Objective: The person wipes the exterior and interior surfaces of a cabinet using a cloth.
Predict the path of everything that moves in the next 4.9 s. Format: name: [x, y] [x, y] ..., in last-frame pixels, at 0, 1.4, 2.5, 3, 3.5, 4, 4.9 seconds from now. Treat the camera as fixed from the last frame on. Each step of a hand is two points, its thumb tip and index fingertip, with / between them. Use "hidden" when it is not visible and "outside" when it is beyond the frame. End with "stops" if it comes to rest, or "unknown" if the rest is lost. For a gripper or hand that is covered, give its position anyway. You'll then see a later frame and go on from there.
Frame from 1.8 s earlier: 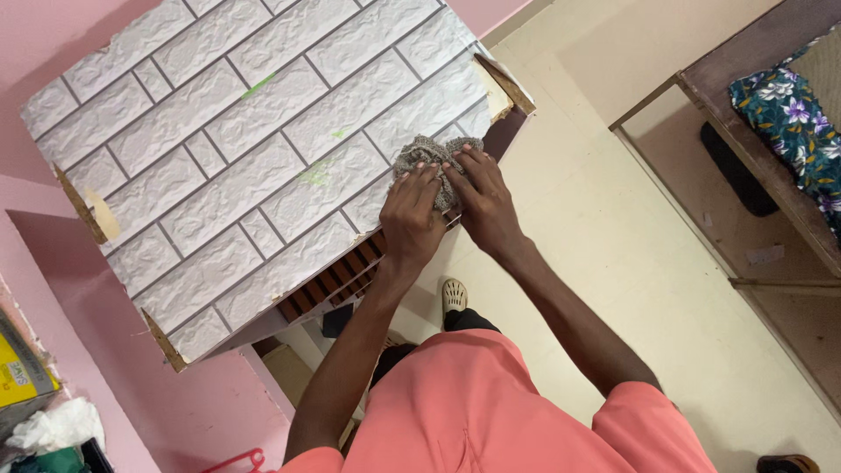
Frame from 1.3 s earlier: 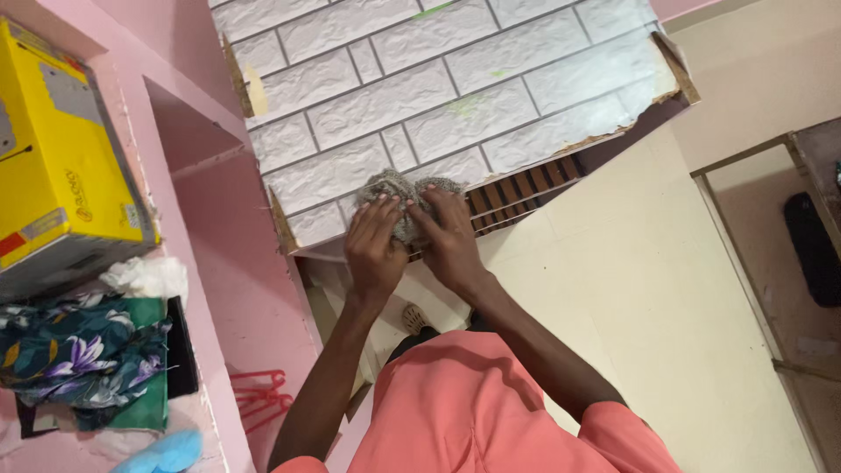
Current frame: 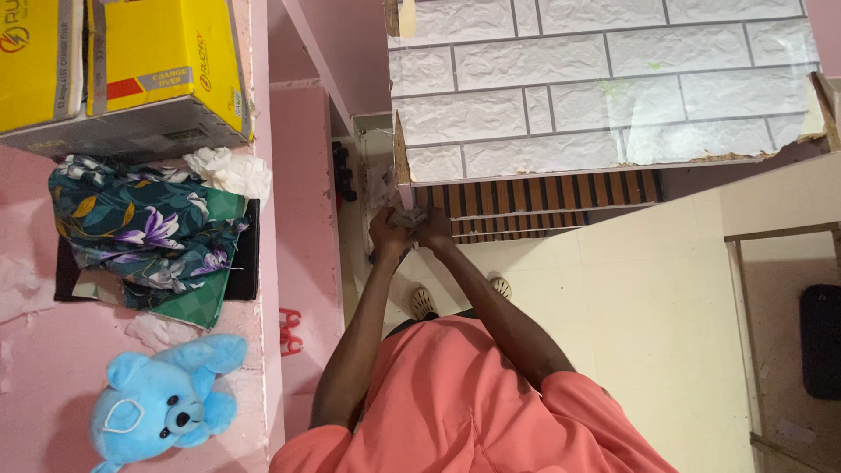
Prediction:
grey knitted cleaning cloth: [407, 219] [403, 202] [415, 212] [516, 245] [450, 209] [464, 222] [621, 207]
left hand: [403, 221]/[400, 208] [411, 212]/[402, 199] [414, 228]/[410, 226] [517, 256]/[512, 249] [452, 224]/[434, 201] [452, 231]/[456, 223] [607, 216]/[622, 211]
right hand: [409, 229]/[410, 213] [418, 217]/[422, 191] [421, 227]/[420, 197] [528, 249]/[528, 228] [465, 232]/[457, 207] [475, 222]/[467, 216] [626, 210]/[628, 202]

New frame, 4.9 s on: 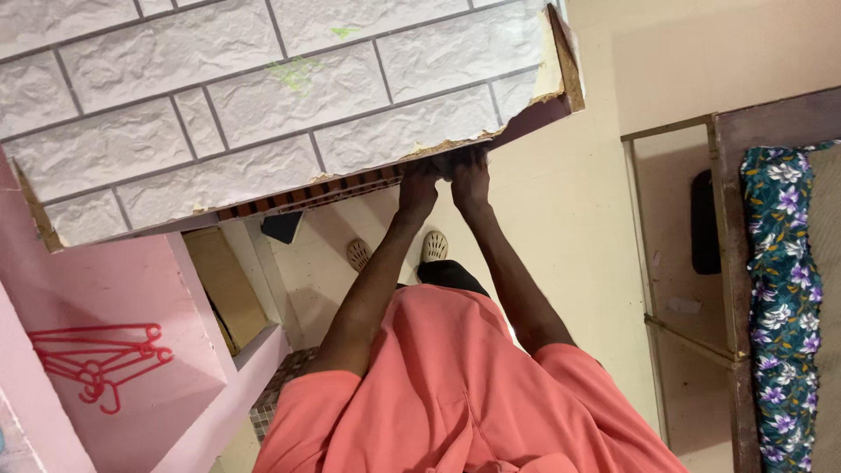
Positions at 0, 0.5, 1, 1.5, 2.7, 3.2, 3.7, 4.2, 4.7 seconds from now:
grey knitted cleaning cloth: [444, 164] [299, 206] hidden hidden hidden [468, 139] [538, 152] [564, 129] [519, 142]
left hand: [430, 178]/[444, 170] [292, 216]/[293, 206] [291, 199]/[292, 204] [453, 164]/[454, 161] [300, 190]/[295, 182] [464, 146]/[452, 153] [516, 159]/[507, 141] [541, 147]/[530, 122] [503, 149]/[499, 134]
right hand: [452, 166]/[453, 157] [312, 210]/[310, 192] [286, 194]/[286, 183] [452, 156]/[458, 151] [307, 195]/[308, 191] [467, 153]/[477, 139] [557, 163]/[563, 136] [589, 127]/[609, 99] [548, 133]/[549, 111]

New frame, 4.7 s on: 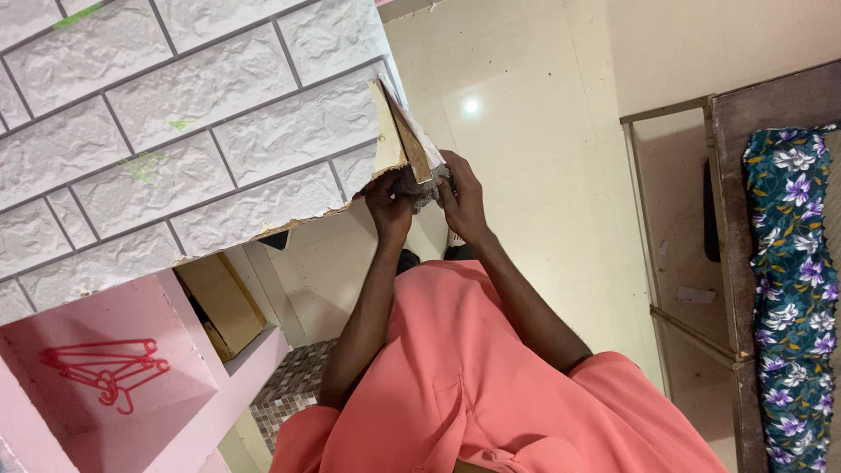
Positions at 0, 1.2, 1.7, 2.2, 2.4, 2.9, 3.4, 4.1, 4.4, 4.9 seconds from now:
left hand: [414, 190]/[408, 176] [409, 193]/[404, 179] [421, 179]/[413, 171] [418, 196]/[401, 173] [411, 195]/[403, 172] [419, 209]/[399, 182] [409, 198]/[397, 180] [414, 178]/[406, 172] [423, 190]/[416, 175] [417, 202]/[410, 178]

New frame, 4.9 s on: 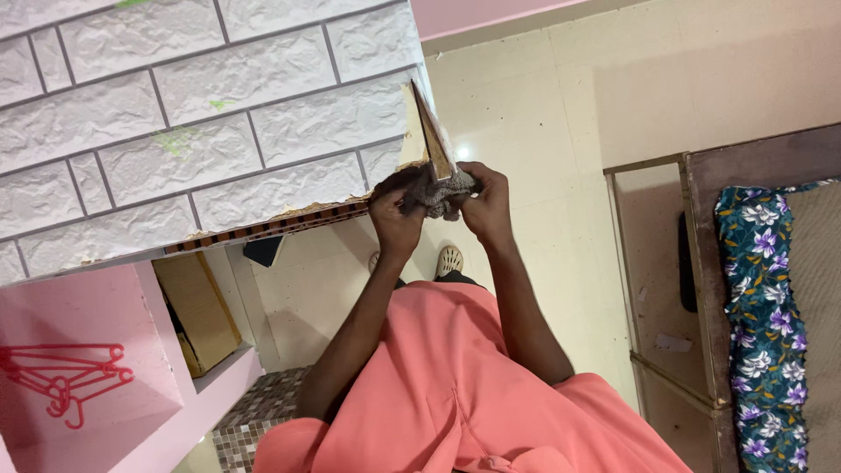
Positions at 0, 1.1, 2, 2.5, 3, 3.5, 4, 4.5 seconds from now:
grey knitted cleaning cloth: [439, 192] [439, 188] [441, 190] [430, 205] [377, 238] [297, 281] [258, 296] [257, 252]
left hand: [426, 201]/[423, 176] [421, 197]/[419, 170] [422, 193]/[419, 175] [416, 192]/[412, 180] [386, 254]/[372, 228] [292, 291]/[280, 274] [256, 310]/[251, 296] [255, 264]/[234, 247]
right hand: [452, 197]/[447, 173] [450, 194]/[448, 166] [457, 191]/[454, 167] [435, 195]/[434, 185] [387, 252]/[400, 218] [311, 279]/[316, 261] [258, 308]/[260, 284] [269, 256]/[263, 234]

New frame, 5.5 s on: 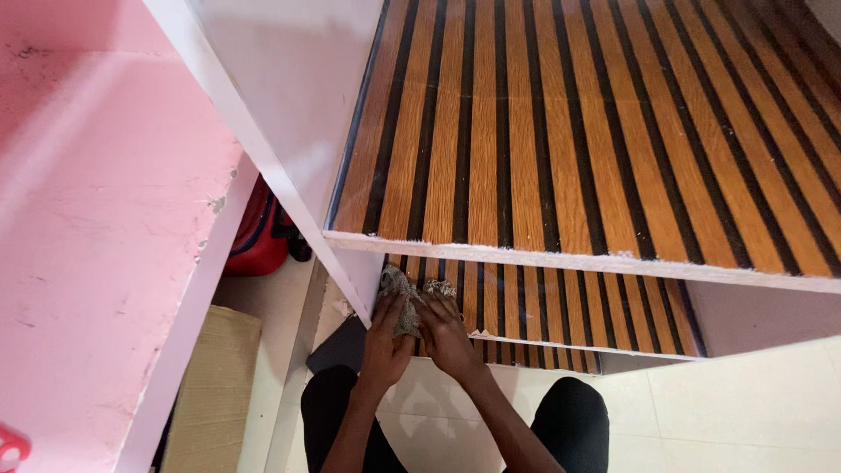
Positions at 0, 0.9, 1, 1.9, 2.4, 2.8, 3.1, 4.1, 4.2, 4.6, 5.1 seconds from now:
grey knitted cleaning cloth: [410, 296] [422, 299] [433, 300] [611, 332] [689, 336] [504, 324] [448, 320] [418, 317] [428, 316] [618, 334] [710, 353]
left hand: [403, 332]/[402, 294] [420, 330]/[416, 308] [424, 330]/[427, 307] [591, 358]/[602, 341] [667, 365]/[685, 346] [493, 349]/[500, 332] [437, 349]/[439, 334] [408, 345]/[409, 326] [421, 344]/[421, 326] [615, 362]/[616, 345] [691, 367]/[698, 351]
right hand: [420, 322]/[413, 297] [427, 335]/[426, 306] [437, 331]/[437, 307] [623, 376]/[621, 339] [695, 373]/[697, 345] [505, 365]/[503, 338] [448, 352]/[449, 331] [417, 345]/[418, 325] [431, 349]/[430, 326] [631, 370]/[635, 344] [722, 391]/[734, 363]

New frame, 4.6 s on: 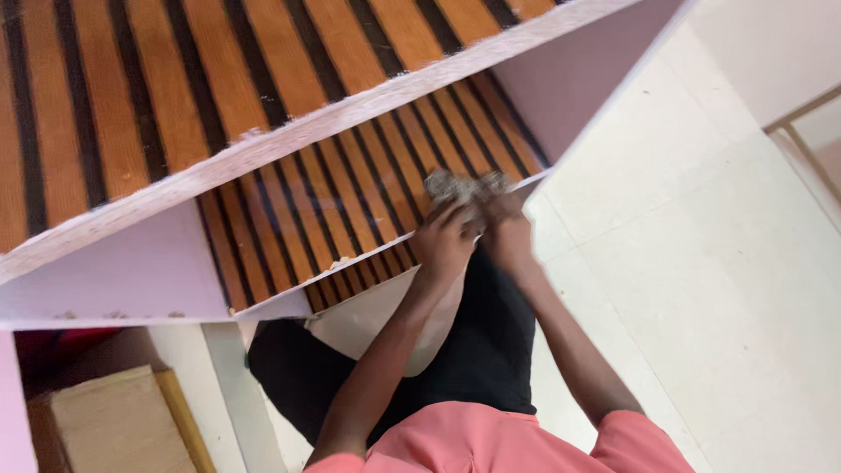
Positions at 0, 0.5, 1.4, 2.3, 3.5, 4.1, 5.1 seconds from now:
grey knitted cleaning cloth: [463, 193] [540, 167] [561, 154] [588, 125] [289, 306] [146, 299] [142, 305]
left hand: [473, 220]/[466, 204] [533, 188]/[533, 170] [560, 168]/[562, 154] [579, 139]/[581, 119] [293, 330]/[268, 315] [153, 315]/[108, 318] [136, 334]/[103, 325]
right hand: [488, 220]/[479, 195] [559, 198]/[557, 165] [582, 173]/[587, 146] [604, 150]/[617, 119] [315, 309]/[294, 290] [173, 280]/[152, 266] [179, 303]/[159, 294]

